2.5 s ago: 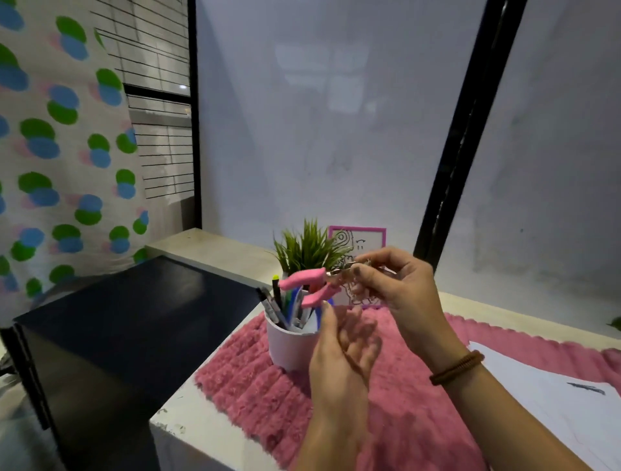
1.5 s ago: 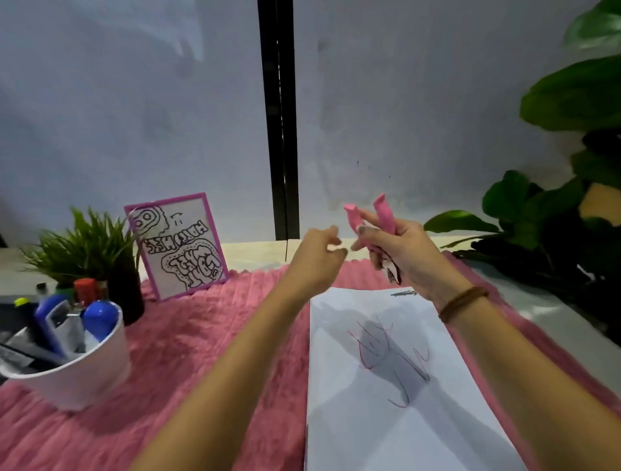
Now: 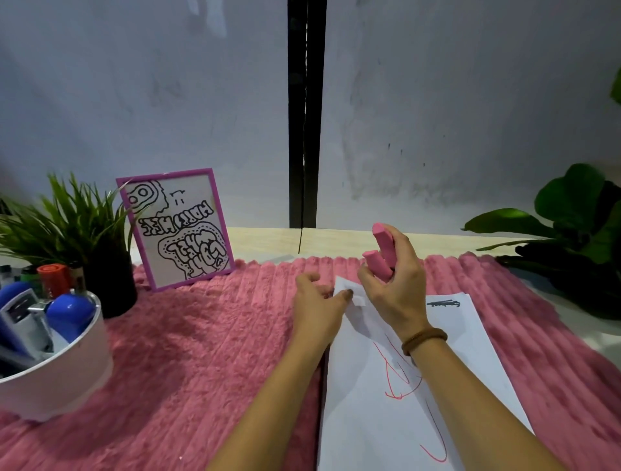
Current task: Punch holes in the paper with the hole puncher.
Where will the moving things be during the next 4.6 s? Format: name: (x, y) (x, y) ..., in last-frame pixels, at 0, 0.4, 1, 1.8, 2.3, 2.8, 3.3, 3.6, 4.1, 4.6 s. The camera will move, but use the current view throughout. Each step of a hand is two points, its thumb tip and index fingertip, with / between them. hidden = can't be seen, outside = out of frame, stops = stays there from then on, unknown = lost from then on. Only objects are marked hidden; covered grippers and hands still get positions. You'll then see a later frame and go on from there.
pink-handled hole puncher: (382, 257) (372, 251) (354, 271) (375, 260) (374, 256) (384, 260) (423, 253) (385, 226) (370, 247) (369, 249)
left hand: (349, 288)/(321, 270) (346, 295)/(341, 291) (362, 304)/(337, 258) (346, 304)/(334, 278) (349, 300)/(362, 284) (362, 301)/(368, 282) (346, 305)/(357, 283) (351, 302)/(351, 275) (340, 296)/(349, 275) (340, 285)/(340, 280)
right hand: (358, 262)/(379, 225) (359, 260)/(363, 270) (345, 285)/(346, 273) (366, 284)/(369, 276) (361, 259)/(363, 270) (374, 281)/(370, 279) (398, 261)/(403, 242) (412, 164)/(381, 193) (391, 194)/(362, 216) (390, 199)/(366, 219)

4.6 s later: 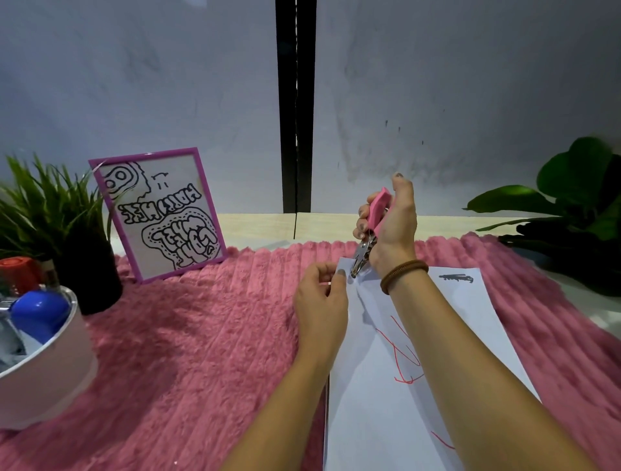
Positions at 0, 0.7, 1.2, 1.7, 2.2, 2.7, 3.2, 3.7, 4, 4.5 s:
pink-handled hole puncher: (371, 231) (373, 235) (421, 240) (426, 241) (431, 241) (453, 248) (483, 252) (481, 252) (484, 253) (477, 250)
paper sheet with red scribbles: (409, 371) (411, 371) (417, 370) stops
left hand: (340, 270)/(341, 265) (343, 271)/(347, 273) (345, 269)/(350, 271) (345, 268)/(349, 270) (364, 289)/(366, 273) (363, 290)/(365, 263) (362, 292)/(365, 262) (362, 290)/(367, 261) (363, 291)/(372, 268) (375, 295)/(374, 267)
right hand: (392, 177)/(366, 199) (389, 180)/(364, 203) (442, 188)/(417, 211) (449, 191)/(425, 211) (451, 191)/(431, 211) (474, 196)/(446, 216) (512, 202)/(478, 220) (507, 203)/(477, 224) (511, 208)/(489, 226) (491, 197)/(461, 216)

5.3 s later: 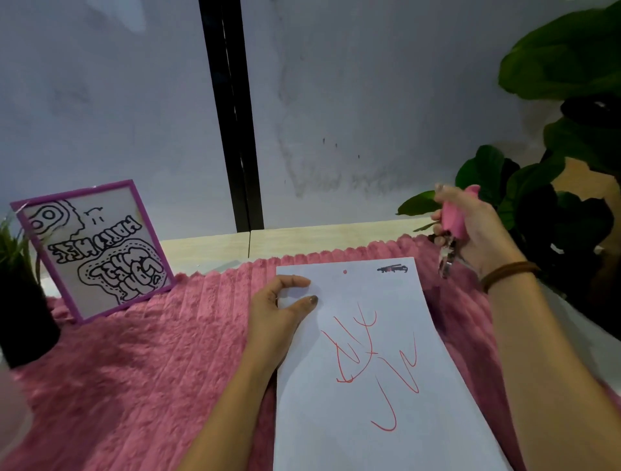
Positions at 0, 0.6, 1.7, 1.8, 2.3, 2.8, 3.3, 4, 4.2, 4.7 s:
pink-handled hole puncher: (453, 229) (462, 242) (300, 335) (302, 337) (231, 322) (323, 258) (319, 272) (321, 266) stops
paper sheet with red scribbles: (359, 361) (378, 345) (162, 420) (166, 414) (170, 420) (152, 404) stops
blank white paper sheet: hidden hidden (372, 379) (372, 379) (372, 379) (372, 379) (372, 379) (355, 381) stops
left hand: (314, 298)/(308, 282) (293, 264)/(289, 253) (86, 410)/(104, 394) (92, 409)/(108, 392) (97, 379)/(89, 363) (258, 380)/(239, 329) (304, 296)/(289, 306) (291, 296)/(282, 286) (290, 297)/(284, 286) (291, 291)/(292, 280)
right hand: (437, 187)/(434, 201) (422, 282)/(420, 258) (228, 333)/(226, 278) (229, 345)/(233, 308) (223, 327)/(224, 311) (316, 271)/(321, 242) (312, 282)/(311, 253) (307, 276)/(303, 266) stops

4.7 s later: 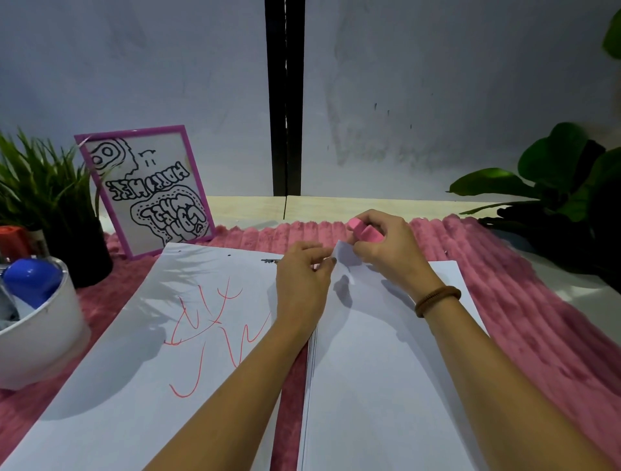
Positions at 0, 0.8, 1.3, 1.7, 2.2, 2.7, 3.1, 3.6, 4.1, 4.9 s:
pink-handled hole puncher: (368, 233) (352, 235) (363, 225) (368, 212) (372, 216) (369, 216) (370, 219) (403, 228) (416, 229) (415, 231)
left hand: (330, 255)/(332, 245) (324, 254)/(327, 247) (326, 273)/(341, 255) (323, 275)/(334, 251) (326, 272)/(336, 248) (326, 269)/(337, 248) (328, 265)/(339, 248) (327, 264)/(335, 247) (328, 264)/(334, 247) (352, 278)/(356, 257)
right hand: (350, 239)/(348, 232) (339, 242)/(337, 235) (350, 232)/(343, 222) (409, 155)/(369, 175) (411, 169)/(377, 182) (402, 173)/(373, 186) (395, 174)/(374, 187) (433, 182)/(405, 196) (451, 186)/(425, 198) (445, 187)/(416, 198)

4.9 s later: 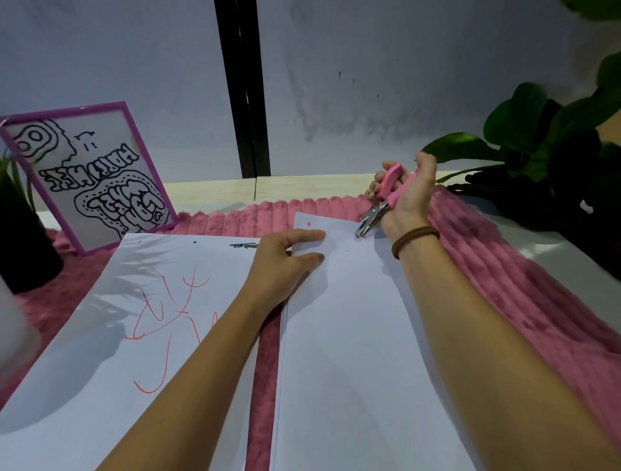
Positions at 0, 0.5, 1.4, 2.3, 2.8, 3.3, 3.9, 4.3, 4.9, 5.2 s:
pink-handled hole puncher: (384, 201) (416, 208) (432, 207) (416, 196) (431, 195) (423, 196) (486, 212) (496, 243) (550, 227) (483, 143)
blank white paper sheet: (365, 332) (364, 333) (366, 337) (367, 333) (369, 332) (369, 332) (368, 317) (386, 283) (376, 211) (217, 124)
left hand: (322, 254)/(325, 232) (321, 256)/(323, 232) (321, 254)/(326, 231) (328, 259)/(333, 236) (327, 258)/(332, 235) (327, 259)/(332, 237) (317, 244)/(319, 229) (312, 232)/(317, 218) (287, 214)/(296, 212) (50, 140)/(79, 105)
right hand: (411, 154)/(383, 167) (447, 161)/(416, 175) (465, 167)/(441, 179) (435, 144)/(411, 162) (456, 146)/(426, 157) (432, 144)/(408, 156) (431, 185)/(424, 187) (453, 204)/(454, 200) (504, 160)/(504, 174) (413, 53)/(410, 60)

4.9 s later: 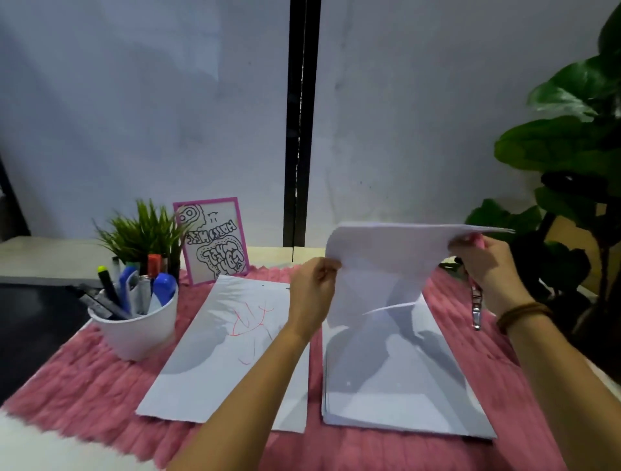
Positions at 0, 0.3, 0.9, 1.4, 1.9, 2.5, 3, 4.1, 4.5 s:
pink-handled hole puncher: (475, 282) (433, 237) (331, 331) (320, 344) (321, 340) (318, 329) (352, 277) (361, 266) (376, 244)
blank white paper sheet: (383, 267) (314, 221) (253, 348) (251, 346) (252, 348) (258, 349) (246, 329) stops
blank white paper sheet: (393, 369) (393, 369) (393, 369) (393, 369) (393, 369) (393, 369) (393, 369) (374, 342) (374, 333)
left hand: (335, 265)/(339, 265) (248, 223)/(263, 210) (190, 326)/(205, 328) (195, 334)/(199, 326) (206, 328)/(204, 314) (212, 326)/(207, 309) (340, 291)/(329, 299) (331, 281)/(335, 280) (331, 280)/(333, 279)
right hand: (451, 246)/(449, 253) (400, 198)/(398, 200) (303, 317)/(308, 317) (294, 322)/(304, 321) (289, 318)/(298, 312) (291, 310)/(302, 304) (352, 284)/(355, 280) (348, 268)/(348, 265) (398, 207)/(381, 214)

